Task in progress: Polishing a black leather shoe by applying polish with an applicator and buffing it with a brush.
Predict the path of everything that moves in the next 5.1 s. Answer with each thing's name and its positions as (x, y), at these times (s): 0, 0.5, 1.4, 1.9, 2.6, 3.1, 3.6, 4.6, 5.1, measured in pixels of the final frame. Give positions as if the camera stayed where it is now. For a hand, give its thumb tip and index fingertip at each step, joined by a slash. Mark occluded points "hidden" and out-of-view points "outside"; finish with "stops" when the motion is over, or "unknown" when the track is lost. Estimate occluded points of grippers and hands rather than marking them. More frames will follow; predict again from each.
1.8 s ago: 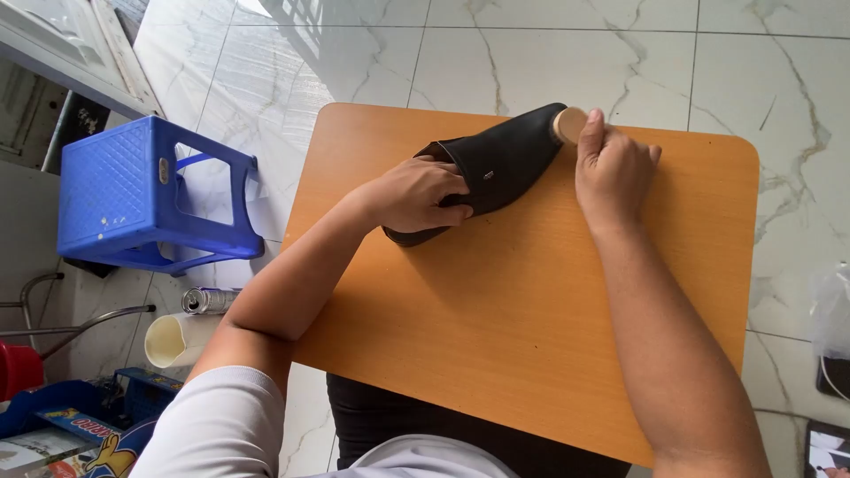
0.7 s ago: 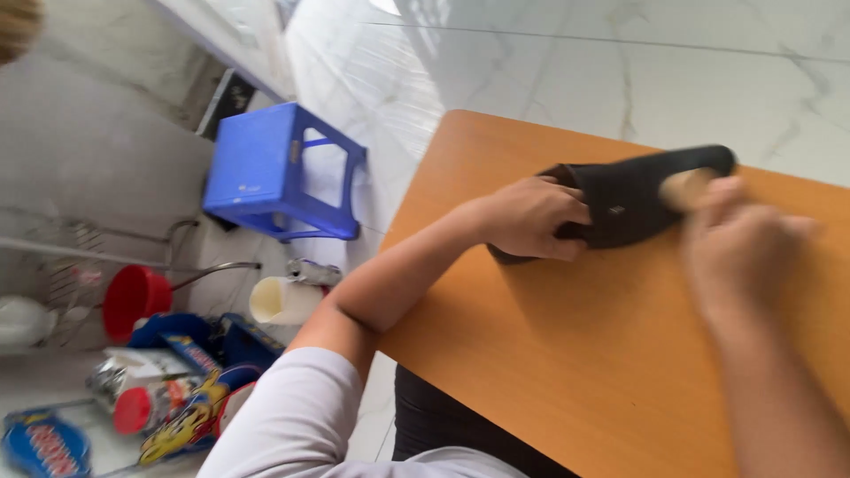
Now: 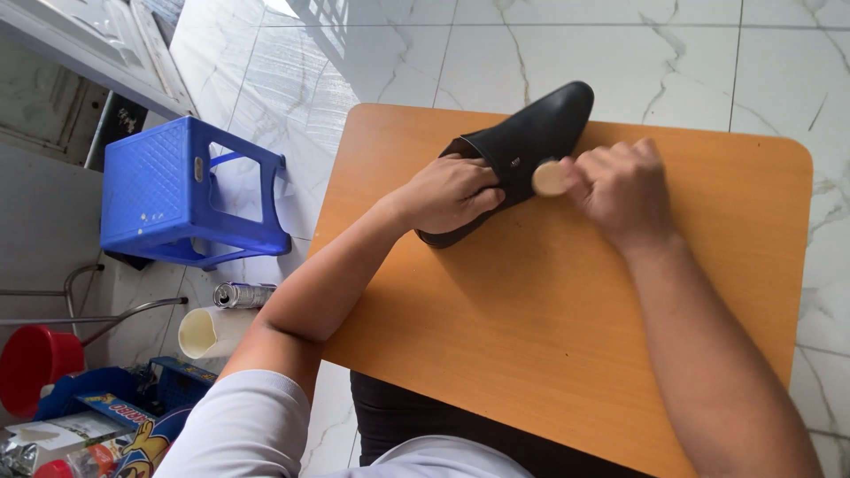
black leather shoe: (509, 161) (490, 169) (506, 167) (504, 167) (500, 164) (501, 164) (499, 163) (489, 164) (491, 164)
small wooden shoe brush: (559, 178) (485, 226) (530, 209) (549, 191) (554, 189) (554, 187) (518, 217) (508, 217) (520, 200)
left hand: (499, 194)/(480, 203) (488, 201)/(472, 229) (501, 207)/(460, 214) (500, 218)/(462, 212) (495, 211)/(473, 209) (495, 212)/(475, 210) (496, 210)/(471, 210) (466, 191)/(448, 200) (467, 193)/(457, 203)
right hand: (561, 166)/(588, 183) (486, 219)/(496, 210) (523, 215)/(553, 197) (544, 200)/(576, 186) (547, 191)/(575, 183) (544, 188)/(574, 184) (506, 226)/(536, 212) (498, 228)/(526, 210) (510, 207)/(536, 194)

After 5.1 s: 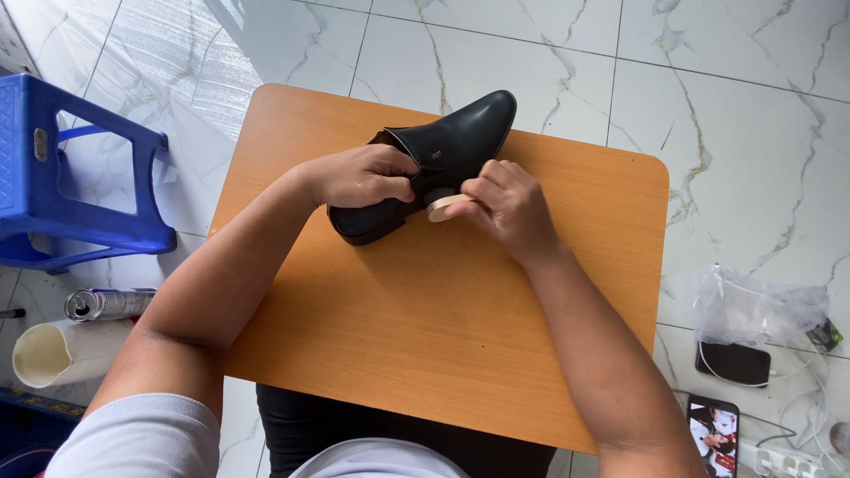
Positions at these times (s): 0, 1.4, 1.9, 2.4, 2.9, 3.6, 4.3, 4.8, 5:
black leather shoe: (426, 166) (426, 164) (400, 189) (399, 188) (400, 191) (407, 188) stops
small wooden shoe brush: (453, 203) (489, 173) (499, 167) (506, 153) (523, 148) (494, 172) (447, 205) (448, 214) (447, 212)
left hand: (401, 193)/(391, 203) (397, 188)/(392, 198) (381, 218)/(365, 222) (384, 227)/(370, 228) (387, 231)/(371, 232) (394, 229)/(384, 221) stops
right hand: (444, 210)/(467, 199) (496, 163)/(497, 173) (514, 157)/(516, 158) (525, 134)/(522, 173) (542, 131)/(536, 166) (511, 156)/(516, 195) (455, 190)/(469, 209) (446, 207)/(458, 213) (446, 204)/(454, 211)

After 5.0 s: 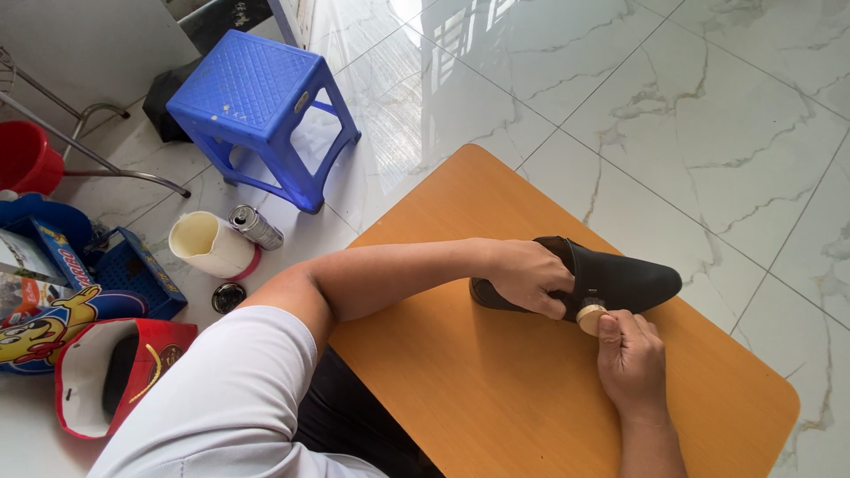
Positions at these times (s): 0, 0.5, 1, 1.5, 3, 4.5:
small wooden shoe brush: (598, 323) (695, 319) (681, 337) (679, 322) (578, 301) (598, 293)
right hand: (604, 316)/(598, 323) (704, 316)/(715, 338) (771, 291)/(841, 284) (645, 311)/(701, 324) (576, 309)/(597, 279) (593, 307)/(619, 278)

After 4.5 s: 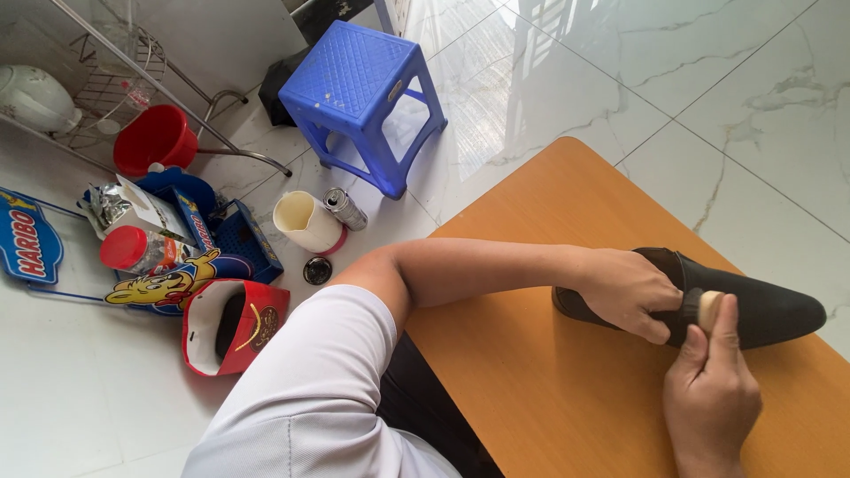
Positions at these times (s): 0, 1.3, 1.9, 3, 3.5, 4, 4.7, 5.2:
small wooden shoe brush: (709, 317) (701, 353) (705, 346) (769, 334) (754, 333) (734, 332) (805, 333) (809, 338)
left hand: (657, 334)/(641, 318) (656, 332)/(639, 316) (655, 329)/(637, 313) (685, 319)/(637, 313) (703, 355)/(623, 314) (685, 320)/(633, 311) stops
right hand: (699, 330)/(738, 299) (708, 365)/(712, 318) (704, 354)/(722, 316) (749, 342)/(787, 337) (739, 341)/(761, 346) (722, 343)/(744, 343) (790, 336)/(812, 349) (796, 342)/(816, 357)

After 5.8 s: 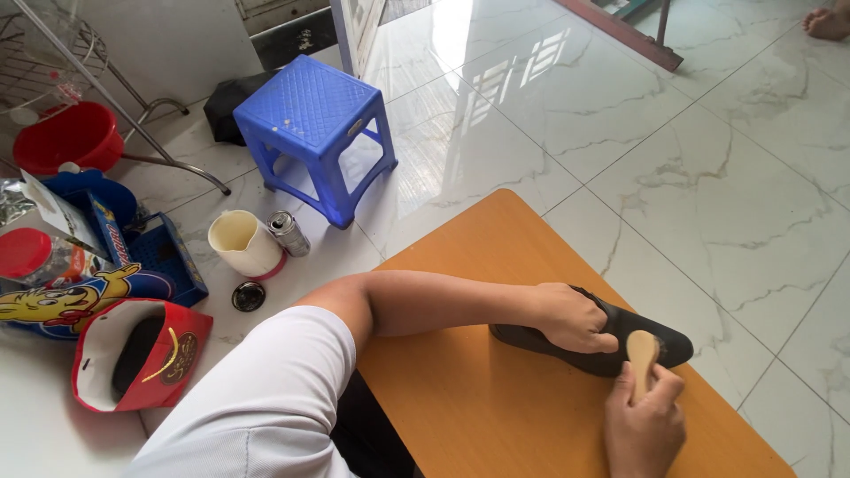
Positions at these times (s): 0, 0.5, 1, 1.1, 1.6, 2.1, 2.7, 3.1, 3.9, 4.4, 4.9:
small wooden shoe brush: (641, 360) (622, 358) (623, 361) (623, 359) (621, 357) (639, 362) (637, 349) (650, 356) (644, 354) (644, 357) (652, 365)
left hand: (606, 341)/(565, 338) (608, 343)/(564, 339) (607, 344)/(562, 338) (604, 345)/(562, 340) (603, 345)/(562, 340) (606, 345)/(565, 341) (597, 348)/(554, 330) (605, 355)/(564, 337) (605, 362)/(577, 342) (599, 362)/(572, 341) (595, 363)/(569, 343)
right hand: (629, 369)/(653, 376) (607, 367)/(629, 373) (607, 372)/(630, 375) (607, 368)/(629, 373) (606, 365)/(625, 372) (627, 371)/(645, 378) (623, 360)/(638, 367) (645, 365)/(651, 371) (638, 363)/(650, 374) (640, 365)/(641, 378) (649, 370)/(651, 384)

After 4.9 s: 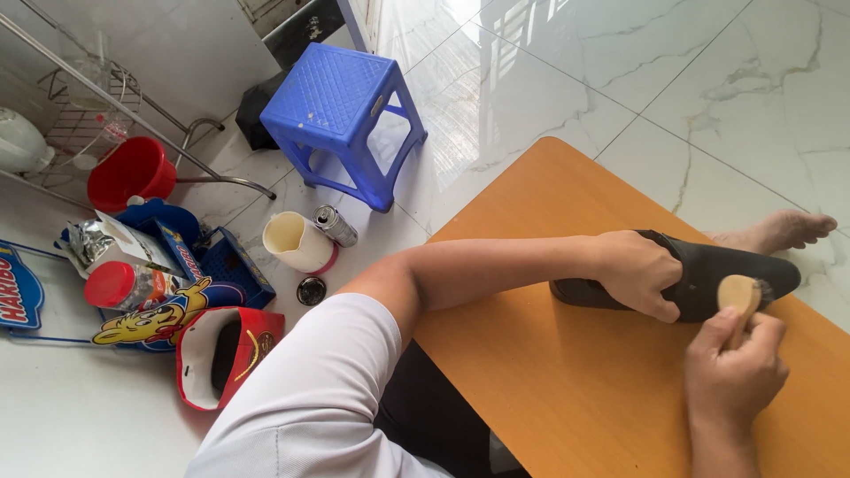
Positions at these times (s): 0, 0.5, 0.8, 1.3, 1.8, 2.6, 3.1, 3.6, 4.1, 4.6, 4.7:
small wooden shoe brush: (738, 305) (725, 297) (726, 298) (696, 302) (722, 297) (723, 293) (725, 297) (746, 318) (722, 329) (739, 323) (732, 322)
left hand: (666, 312)/(633, 294) (659, 308)/(632, 289) (659, 307)/(632, 291) (659, 310)/(629, 291) (654, 305)/(628, 287) (672, 305)/(628, 292) (667, 309)/(620, 297) (667, 315)/(621, 302) (660, 328)/(630, 308) stops
right hand: (735, 311)/(740, 326) (722, 306)/(729, 317) (718, 307)/(727, 318) (691, 309)/(701, 328) (716, 305)/(724, 318) (724, 302)/(726, 308) (724, 304)/(725, 321) (720, 316)/(772, 321) (701, 326)/(736, 344) (717, 313)/(748, 338) (720, 316)/(742, 333)

